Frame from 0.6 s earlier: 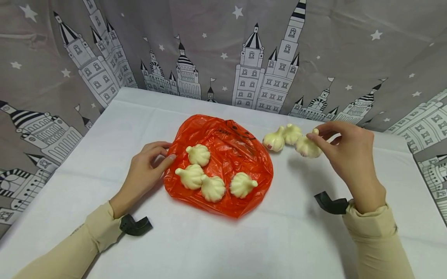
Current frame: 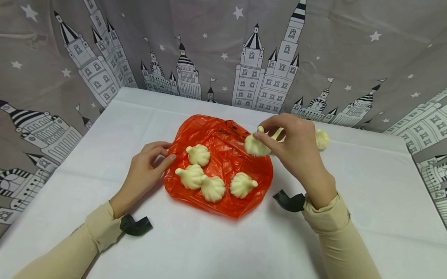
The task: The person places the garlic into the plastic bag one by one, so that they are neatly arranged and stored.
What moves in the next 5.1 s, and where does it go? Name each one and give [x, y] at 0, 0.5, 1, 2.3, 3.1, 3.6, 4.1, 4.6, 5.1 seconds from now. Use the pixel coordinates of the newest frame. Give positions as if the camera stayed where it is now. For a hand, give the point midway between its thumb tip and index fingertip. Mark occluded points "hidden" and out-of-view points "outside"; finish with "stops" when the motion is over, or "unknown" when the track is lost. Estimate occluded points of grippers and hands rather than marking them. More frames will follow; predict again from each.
white garlic bulb: [257, 145] [234, 151] [219, 164] stops
right hand: [250, 132] [223, 140] [208, 154] [213, 157] [265, 126] [315, 125] [311, 128] [307, 132] [308, 132]

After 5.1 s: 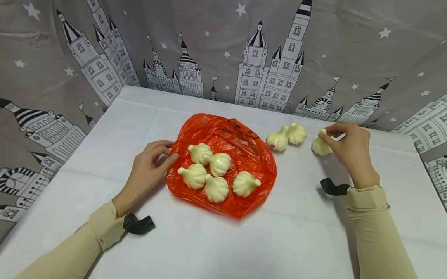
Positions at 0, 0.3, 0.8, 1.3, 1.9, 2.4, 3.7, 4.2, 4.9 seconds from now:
white garlic bulb: [322, 145] [323, 143] [314, 130] [292, 128] [267, 120] [243, 120] [219, 139] stops
right hand: [313, 131] [315, 129] [308, 116] [284, 113] [257, 107] [234, 109] [206, 133] [213, 127] [243, 113]

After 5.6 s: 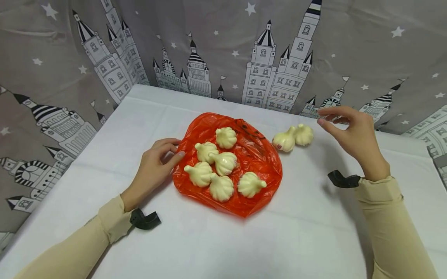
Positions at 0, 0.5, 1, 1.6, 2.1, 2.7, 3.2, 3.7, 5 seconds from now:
white garlic bulb: [303, 135] [303, 135] [302, 134] [306, 131] [316, 124] [294, 123] [260, 138] [250, 147] [249, 148]
right hand: [309, 117] [299, 122] [290, 126] [297, 121] [308, 113] [285, 115] [247, 133] [237, 142] [254, 129]

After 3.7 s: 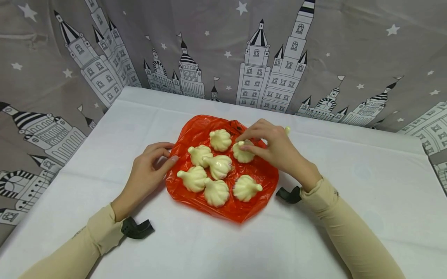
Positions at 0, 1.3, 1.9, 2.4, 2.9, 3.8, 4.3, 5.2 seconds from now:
white garlic bulb: [278, 143] [278, 143] [278, 143] [278, 143] [278, 144] [278, 137] [267, 154] [262, 173]
right hand: [230, 145] [248, 131] [282, 115] [276, 128] [275, 132] [277, 127] [262, 145] [250, 168]

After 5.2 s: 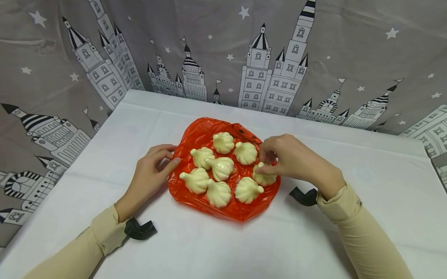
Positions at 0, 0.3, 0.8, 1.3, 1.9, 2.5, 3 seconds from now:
right hand: [252, 169] [253, 168] [251, 168] [249, 169] [274, 140] [307, 152] [333, 171]

